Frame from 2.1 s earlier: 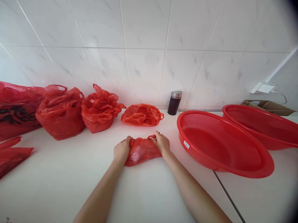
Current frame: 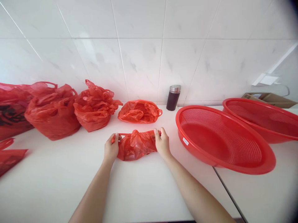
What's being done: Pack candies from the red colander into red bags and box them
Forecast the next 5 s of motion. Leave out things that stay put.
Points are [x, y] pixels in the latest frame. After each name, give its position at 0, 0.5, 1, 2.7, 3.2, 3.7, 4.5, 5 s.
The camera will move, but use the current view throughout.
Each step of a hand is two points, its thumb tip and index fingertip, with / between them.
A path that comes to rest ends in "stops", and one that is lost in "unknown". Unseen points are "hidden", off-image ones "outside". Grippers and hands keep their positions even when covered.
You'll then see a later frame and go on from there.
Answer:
red plastic bag: [136, 146] [156, 156] [161, 157] hidden outside outside outside outside
left hand: [119, 134]/[121, 138] [142, 141]/[142, 142] [135, 129]/[134, 133] unknown
right hand: [157, 129]/[160, 135] [160, 127]/[160, 128] [153, 132]/[154, 142] [141, 143]/[142, 143] [140, 143]/[141, 143] [140, 144]/[141, 143] [149, 118]/[146, 114] [137, 136]/[134, 134]

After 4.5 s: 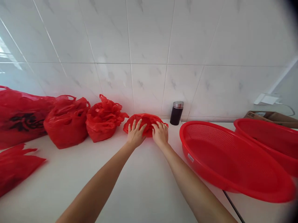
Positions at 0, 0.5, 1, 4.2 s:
red plastic bag: hidden [146, 128] [152, 183] hidden
right hand: [154, 131]/[151, 127] [143, 149]/[140, 146] [189, 147]/[188, 148] [201, 150]/[198, 146]

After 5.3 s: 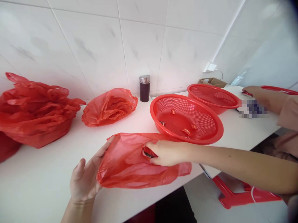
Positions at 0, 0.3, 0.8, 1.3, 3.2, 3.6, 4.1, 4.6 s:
red plastic bag: [140, 161] [144, 161] [144, 161] [145, 161] [142, 161] [141, 162] [145, 162] [131, 157]
small dark wrapped candy: [163, 123] [163, 123] [167, 111] [139, 160] stops
red candy packet with white dots: hidden hidden hidden hidden hidden [172, 115] [141, 148] [130, 155]
left hand: [84, 157]/[112, 140] [85, 154]/[111, 140] [89, 155]/[111, 139] [88, 154]/[111, 139] [90, 154]/[110, 139] [91, 152]/[111, 140] [90, 154]/[112, 138] [94, 152]/[108, 137]
right hand: [149, 162]/[149, 156] [158, 114]/[153, 112] [163, 119]/[162, 114] [149, 127]/[145, 125] unknown

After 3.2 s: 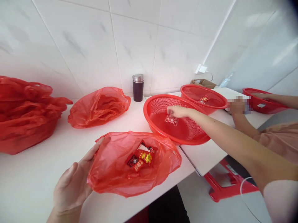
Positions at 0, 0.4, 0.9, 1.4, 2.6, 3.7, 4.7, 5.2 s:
red plastic bag: [134, 164] [133, 164] [137, 164] [122, 161] [126, 172] hidden [71, 146] [86, 159]
red candy packet with white dots: hidden [165, 115] [132, 150] [121, 158] stops
left hand: [75, 160]/[100, 142] [77, 157]/[100, 143] [75, 160]/[101, 141] [79, 157]/[97, 140] [92, 180]/[88, 160] unknown

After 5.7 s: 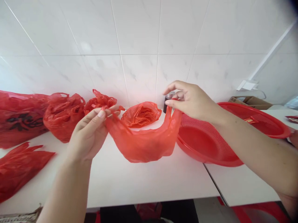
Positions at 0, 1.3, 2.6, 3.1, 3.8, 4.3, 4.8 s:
red plastic bag: [143, 142] [146, 152] [142, 157] [141, 156] [141, 153] [137, 157] [142, 155]
left hand: [109, 113]/[113, 112] [135, 130]/[141, 127] [129, 147]/[131, 145] [123, 148]/[126, 153] [124, 154]/[125, 149] [113, 145]/[131, 147] [140, 160]/[135, 144]
right hand: [165, 105]/[164, 99] [142, 127]/[137, 127] [148, 142]/[148, 143] [154, 135]/[160, 141] [150, 139]/[155, 132] [148, 148]/[143, 136] [149, 148]/[146, 132]

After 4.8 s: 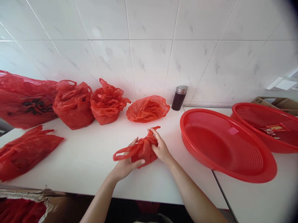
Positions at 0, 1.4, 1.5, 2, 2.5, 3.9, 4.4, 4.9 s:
red plastic bag: [144, 152] [146, 160] [146, 160] [122, 141] [81, 152] [97, 160] [62, 159] [27, 158]
left hand: [141, 157]/[138, 140] [146, 160]/[147, 160] [145, 161]/[147, 160] [124, 132]/[122, 132] [79, 150]/[77, 136] [97, 155]/[107, 146] unknown
right hand: [152, 145]/[150, 129] [145, 150]/[146, 140] [145, 150]/[146, 142] [154, 138]/[155, 132] [150, 141]/[150, 137] [148, 144]/[147, 142] [146, 145]/[146, 145] [146, 146]/[146, 146]

